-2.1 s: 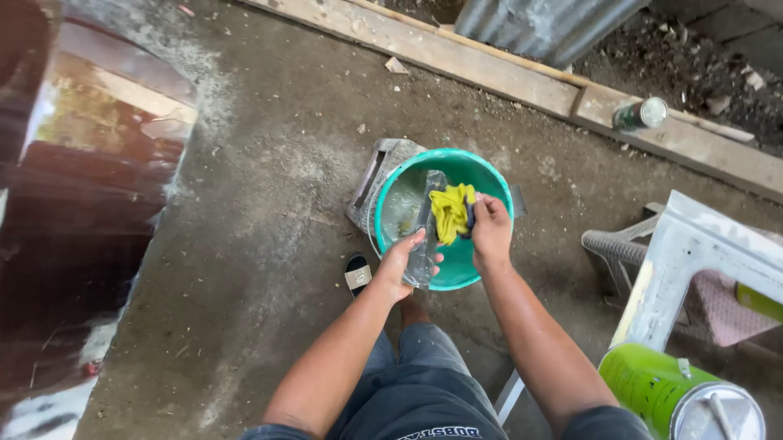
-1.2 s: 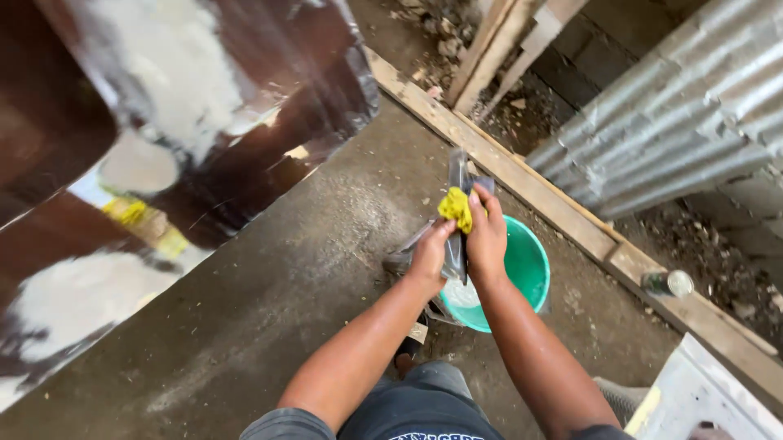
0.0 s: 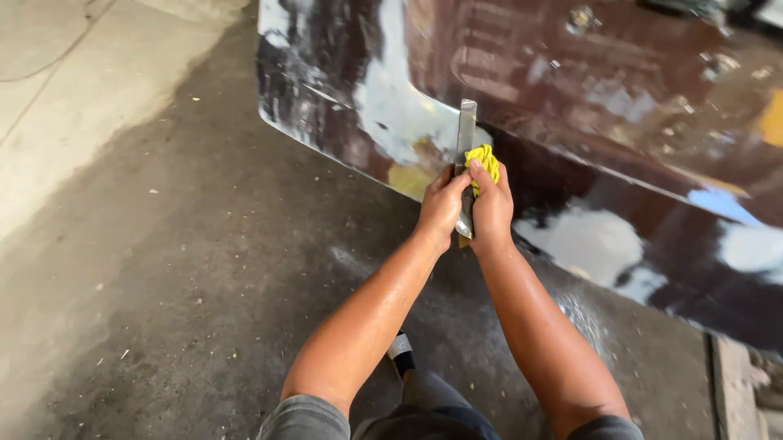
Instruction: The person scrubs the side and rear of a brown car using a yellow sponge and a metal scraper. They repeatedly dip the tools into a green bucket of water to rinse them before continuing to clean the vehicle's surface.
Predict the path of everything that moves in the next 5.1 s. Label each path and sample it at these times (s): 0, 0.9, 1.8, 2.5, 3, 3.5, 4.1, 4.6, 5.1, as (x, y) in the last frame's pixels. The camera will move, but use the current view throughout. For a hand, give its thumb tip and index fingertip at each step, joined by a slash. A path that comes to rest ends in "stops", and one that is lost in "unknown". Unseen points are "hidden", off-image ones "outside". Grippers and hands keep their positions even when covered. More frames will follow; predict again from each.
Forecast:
gray sanding block with sandpaper: (465, 171) outside outside outside outside outside outside outside outside
yellow and dark gray rag: (482, 164) outside outside outside outside outside outside outside outside
left hand: (466, 173)/(474, 162) outside outside outside outside outside outside outside outside
right hand: (477, 164)/(475, 154) outside outside outside outside outside outside outside outside

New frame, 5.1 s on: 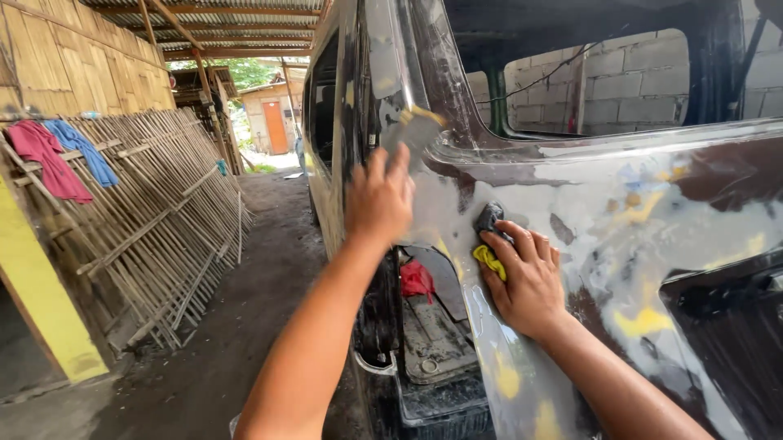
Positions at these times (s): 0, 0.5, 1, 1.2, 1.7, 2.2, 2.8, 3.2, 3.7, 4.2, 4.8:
gray sanding block with sandpaper: (398, 156) (400, 147) (404, 137) (419, 168) (395, 169) (373, 143) (390, 177) (375, 122) (373, 120) (412, 192) (420, 217)
yellow and dark gray rag: (489, 242) (489, 239) (486, 244) (486, 241) (486, 241) (485, 239) (486, 241) (482, 242) (476, 238) (480, 234) (504, 216)
left hand: (408, 183)/(402, 147) (410, 174)/(402, 137) (410, 164)/(406, 127) (425, 205)/(423, 165) (402, 201)/(397, 163) (381, 172)/(373, 137) (398, 208)/(394, 171) (385, 146)/(375, 110) (383, 144)/(377, 109) (414, 222)/(416, 183) (414, 250)/(422, 212)
right hand: (485, 269)/(486, 232) (487, 264)/(491, 228) (485, 269)/(490, 231) (484, 267)/(489, 231) (485, 265)/(488, 227) (483, 265)/(484, 227) (482, 262)/(485, 228) (477, 265)/(482, 228) (476, 261)/(479, 225) (475, 255)/(476, 219) (498, 235)/(505, 204)

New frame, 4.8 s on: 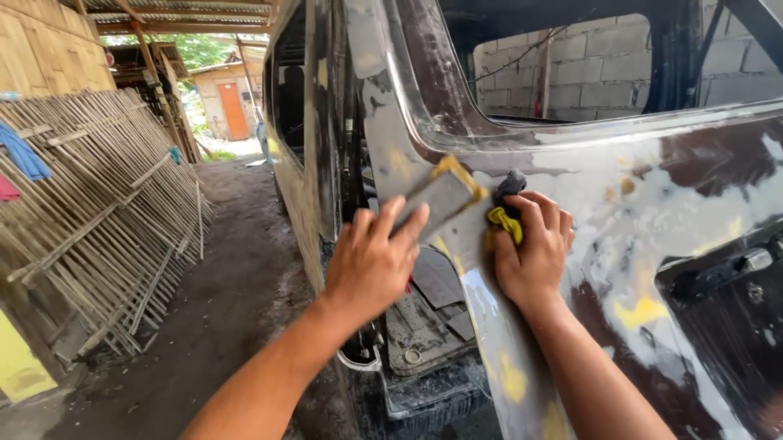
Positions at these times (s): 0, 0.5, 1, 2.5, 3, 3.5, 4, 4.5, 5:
gray sanding block with sandpaper: (418, 214) (462, 255) (495, 270) (507, 256) (506, 282) (496, 277) (502, 273) (483, 266) (469, 255)
yellow and dark gray rag: (507, 210) (562, 211) (559, 227) (579, 234) (573, 232) (574, 229) (570, 230) (550, 227) (548, 226)
left hand: (412, 250)/(420, 208) (455, 282)/(469, 247) (487, 290)/(504, 255) (497, 274)/(518, 243) (506, 303)/(517, 262) (503, 309)/(513, 270) (505, 298)/(524, 261) (474, 284)/(477, 243) (475, 291)/(475, 251)
right hand: (501, 230)/(507, 197) (557, 213)/(563, 198) (558, 229)/(560, 210) (586, 236)/(588, 212) (576, 234)/(583, 212) (580, 232)/(583, 210) (571, 230)/(577, 211) (538, 229)/(551, 211) (541, 227)/(553, 211)

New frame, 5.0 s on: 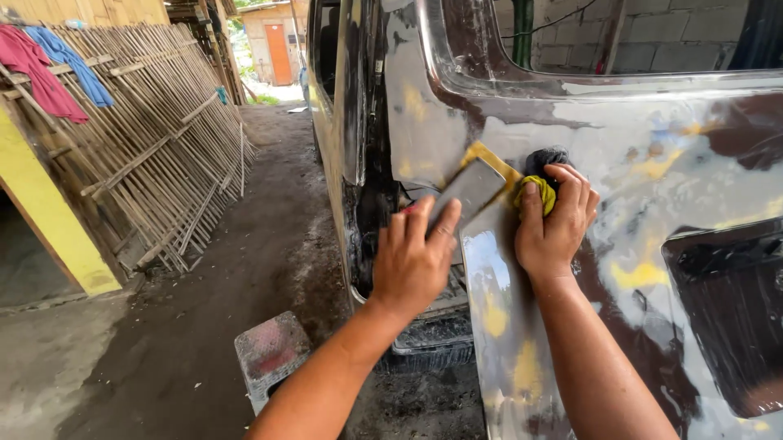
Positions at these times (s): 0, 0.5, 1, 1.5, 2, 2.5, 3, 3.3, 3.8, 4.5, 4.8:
gray sanding block with sandpaper: (450, 205) (449, 213) (428, 139) (428, 112) (426, 133) (465, 216) (501, 276) (487, 239) (486, 218) (523, 342) (463, 211)
yellow and dark gray rag: (538, 185) (540, 185) (540, 185) (533, 187) (581, 181) (582, 181) (576, 164) stops
left hand: (453, 241)/(455, 202) (449, 242)/(459, 205) (434, 178)/(428, 131) (434, 146)/(428, 99) (438, 170)/(436, 126) (467, 247)/(474, 209) (491, 301)/(512, 273) (483, 267)/(492, 230) (489, 250)/(493, 212) (498, 353)/(526, 327) (472, 246)/(473, 207)
right hand: (531, 185)/(546, 170) (531, 183)/(548, 167) (534, 185)/(548, 168) (527, 182)/(544, 166) (575, 187)/(590, 157) (573, 186)/(587, 157) (567, 174)/(575, 149) stops

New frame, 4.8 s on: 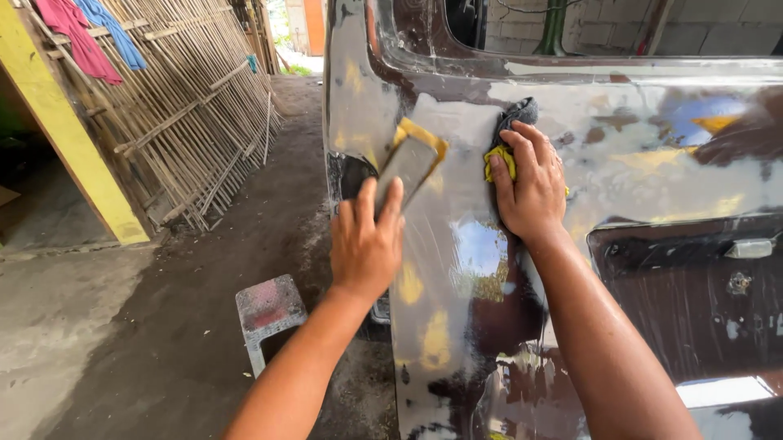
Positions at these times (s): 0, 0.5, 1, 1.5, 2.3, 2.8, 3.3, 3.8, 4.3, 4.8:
gray sanding block with sandpaper: (394, 186) (397, 177) (428, 331) (429, 310) (416, 171) (444, 188) (455, 215) (458, 255) (472, 319) (478, 331)
yellow and dark gray rag: (504, 150) (509, 157) (405, 156) (415, 160) (533, 230) (543, 233) (550, 236) (547, 234) (545, 230) (550, 235)
left hand: (402, 221)/(401, 183) (403, 209)/(402, 171) (415, 354)/(443, 325) (406, 326)/(439, 307) (418, 209)/(428, 172) (437, 217)/(447, 183) (449, 241)/(458, 209) (448, 277)/(465, 252) (454, 342)/(478, 313) (459, 354)/(480, 324)
right hand: (498, 160)/(507, 135) (498, 164)/(509, 140) (373, 158)/(387, 146) (402, 166)/(407, 136) (528, 233)/(533, 209) (539, 232)/(548, 210) (553, 232)/(557, 212) (546, 232)/(551, 208) (547, 230)/(550, 208) (560, 234)/(558, 210)

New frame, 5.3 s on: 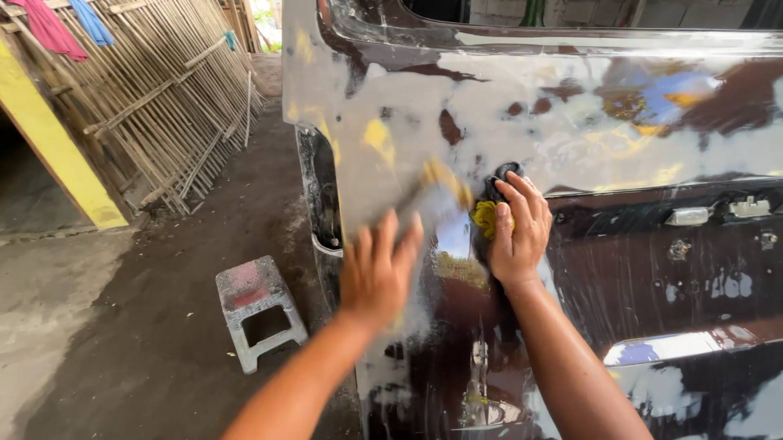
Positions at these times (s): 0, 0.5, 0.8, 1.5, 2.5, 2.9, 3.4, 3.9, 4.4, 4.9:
gray sanding block with sandpaper: (411, 220) (406, 178) (406, 249) (406, 334) (401, 359) (506, 392) outside outside outside outside
yellow and dark gray rag: (493, 208) (488, 209) (486, 212) (386, 152) (469, 268) (562, 387) outside outside outside outside
left hand: (405, 247)/(415, 217) (410, 212)/(409, 175) (397, 273)/(415, 248) (394, 360)/(411, 333) (381, 383)/(410, 359) (504, 407)/(502, 364) outside outside outside outside
right hand: (502, 204)/(500, 184) (498, 206)/(497, 184) (491, 206)/(497, 184) (347, 149)/(364, 142) (456, 285)/(453, 256) (564, 371)/(562, 354) outside outside outside outside

